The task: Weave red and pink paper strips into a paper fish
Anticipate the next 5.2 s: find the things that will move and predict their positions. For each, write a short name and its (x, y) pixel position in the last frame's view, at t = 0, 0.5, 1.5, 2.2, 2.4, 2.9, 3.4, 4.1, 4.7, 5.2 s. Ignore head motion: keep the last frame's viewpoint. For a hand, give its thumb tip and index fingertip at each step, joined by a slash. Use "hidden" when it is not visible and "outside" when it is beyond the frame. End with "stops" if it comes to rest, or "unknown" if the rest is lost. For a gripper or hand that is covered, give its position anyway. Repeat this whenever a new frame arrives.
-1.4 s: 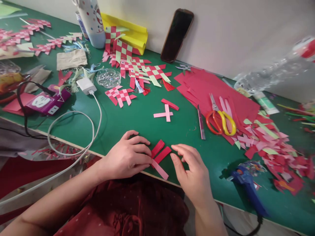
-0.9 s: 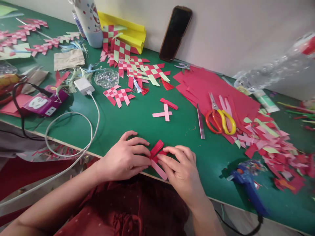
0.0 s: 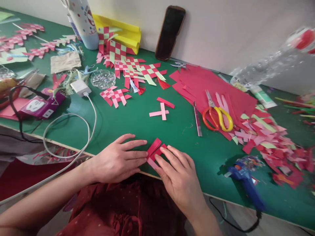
left hand: (139, 167)/(147, 162) (137, 168)/(148, 160) (139, 176)/(150, 165) (139, 181)/(146, 166) (139, 181)/(148, 166) (139, 180)/(147, 167) (139, 181)/(149, 166) (139, 179)/(151, 166) (138, 178)/(150, 166) (136, 178)/(151, 166)
right hand: (159, 164)/(154, 156) (159, 166)/(155, 157) (157, 171)/(151, 167) (157, 172)/(152, 167) (160, 171)/(155, 163) (164, 164)/(158, 157) (156, 155)/(155, 155) (166, 155)/(161, 144) (164, 162)/(160, 147) (161, 167)/(158, 151)

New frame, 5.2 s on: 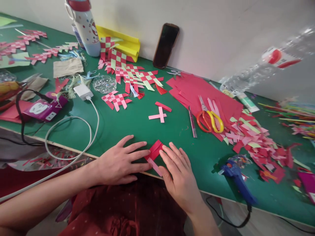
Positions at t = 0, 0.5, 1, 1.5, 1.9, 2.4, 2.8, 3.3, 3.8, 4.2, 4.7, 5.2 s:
red and pink woven paper strips: (154, 155) (154, 152) (155, 158) (155, 157) (155, 157) (157, 159) (161, 156) (168, 148) (164, 149) (164, 149) (165, 148) (163, 146)
left hand: (137, 178)/(151, 166) (135, 174)/(149, 157) (137, 173)/(149, 162) (139, 174)/(152, 167) (139, 176)/(152, 166) (149, 177)/(153, 167) (154, 154)/(153, 158) (164, 144)/(158, 150) (162, 138)/(156, 145) (162, 135)/(156, 144) (161, 142)/(156, 150) (159, 142)/(153, 149)
right hand: (161, 166)/(158, 152) (151, 177)/(148, 158) (157, 180)/(157, 164) (154, 178)/(155, 162) (157, 174)/(154, 169) (161, 171)/(157, 170) (181, 158)/(185, 140) (173, 156)/(168, 143) (166, 147)/(163, 148) (166, 147)/(163, 147) stops

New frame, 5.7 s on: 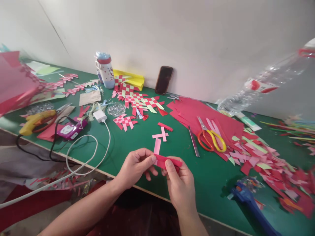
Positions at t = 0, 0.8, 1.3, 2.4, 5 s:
red and pink woven paper strips: (162, 159) (171, 143) (169, 142) (166, 148) hidden
left hand: (159, 155)/(156, 161) (170, 138)/(163, 145) (166, 136)/(162, 144) (166, 143)/(161, 148) unknown

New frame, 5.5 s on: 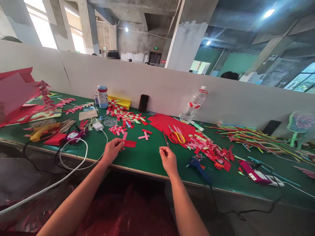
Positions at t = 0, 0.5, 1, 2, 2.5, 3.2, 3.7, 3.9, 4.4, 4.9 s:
folded red paper strip: (147, 131) (147, 131) (147, 131) (147, 131) (147, 131) (147, 131) (147, 131) (148, 132) (155, 138) (158, 141)
right hand: (159, 149)/(160, 145) (154, 145)/(153, 141) (145, 151)/(146, 140) (146, 154)/(143, 151) (147, 156)/(143, 152) (157, 143)/(153, 139) (150, 132)/(147, 129) (151, 133)/(148, 130) (154, 137)/(154, 133) (154, 144)/(153, 137)

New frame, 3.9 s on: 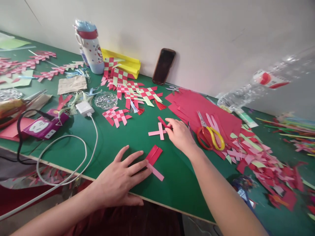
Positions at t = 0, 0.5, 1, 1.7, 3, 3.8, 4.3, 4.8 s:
folded red paper strip: (163, 123) (174, 137) (177, 141) stops
left hand: (145, 205)/(153, 170) (145, 205)/(153, 171) (145, 205)/(153, 170) (142, 168)/(154, 165) (150, 167)/(152, 167) (152, 164)/(150, 167) (152, 160)/(141, 169) (150, 158)/(140, 164)
right hand: (168, 128)/(165, 120) (175, 140)/(174, 131) (175, 159)/(174, 146) (163, 177)/(158, 174) (166, 180)/(161, 177) (163, 163)/(160, 161) (173, 168)/(168, 164) (173, 166)/(168, 160)

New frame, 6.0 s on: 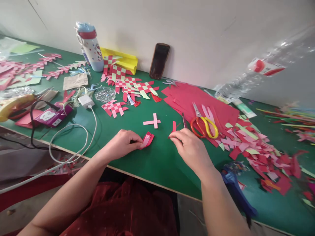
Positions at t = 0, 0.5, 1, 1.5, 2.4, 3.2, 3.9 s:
folded red paper strip: (174, 128) (168, 143) (164, 149) (160, 148) (149, 149) (151, 149) (152, 146)
left hand: (143, 144)/(141, 148) (146, 154)/(144, 148) (146, 148)/(146, 148) (146, 147)/(145, 149) (143, 150)/(144, 153) stops
right hand: (173, 137)/(169, 138) (170, 152)/(165, 154) (167, 156)/(168, 150) (160, 154)/(159, 155) (148, 156)/(146, 156) (151, 155)/(150, 151) (148, 160)/(145, 152)

